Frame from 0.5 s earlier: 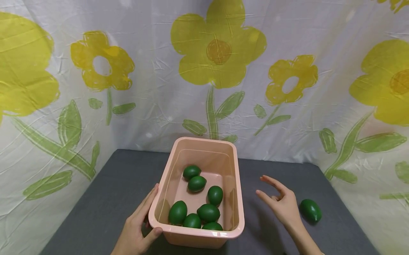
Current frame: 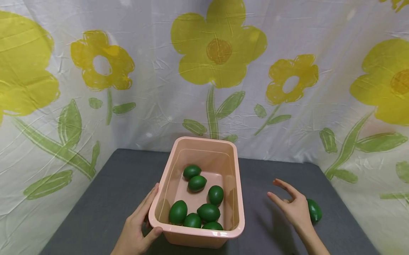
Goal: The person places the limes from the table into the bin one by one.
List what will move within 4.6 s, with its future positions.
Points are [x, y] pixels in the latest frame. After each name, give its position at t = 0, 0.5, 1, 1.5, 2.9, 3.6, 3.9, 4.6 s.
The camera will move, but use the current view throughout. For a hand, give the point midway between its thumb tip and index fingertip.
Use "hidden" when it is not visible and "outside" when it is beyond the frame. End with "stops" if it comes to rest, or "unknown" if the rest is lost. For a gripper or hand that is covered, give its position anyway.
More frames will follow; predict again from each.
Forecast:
green lime: [313, 210] [313, 210] [313, 210] [311, 208] [306, 205] [296, 198] [289, 196] [277, 196]
right hand: [266, 184] [277, 186] [295, 195] [302, 200] [301, 202] [290, 196] [283, 195] [271, 194]

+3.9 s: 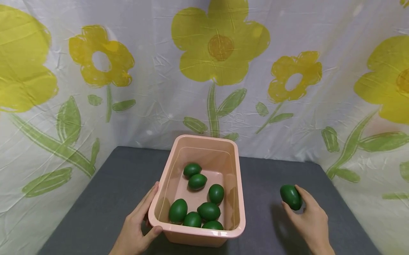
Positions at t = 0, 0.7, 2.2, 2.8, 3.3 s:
green lime: [291, 197] [279, 197] [244, 183] [234, 183] [226, 186]
right hand: [284, 194] [272, 194] [239, 180] [230, 180] [228, 181]

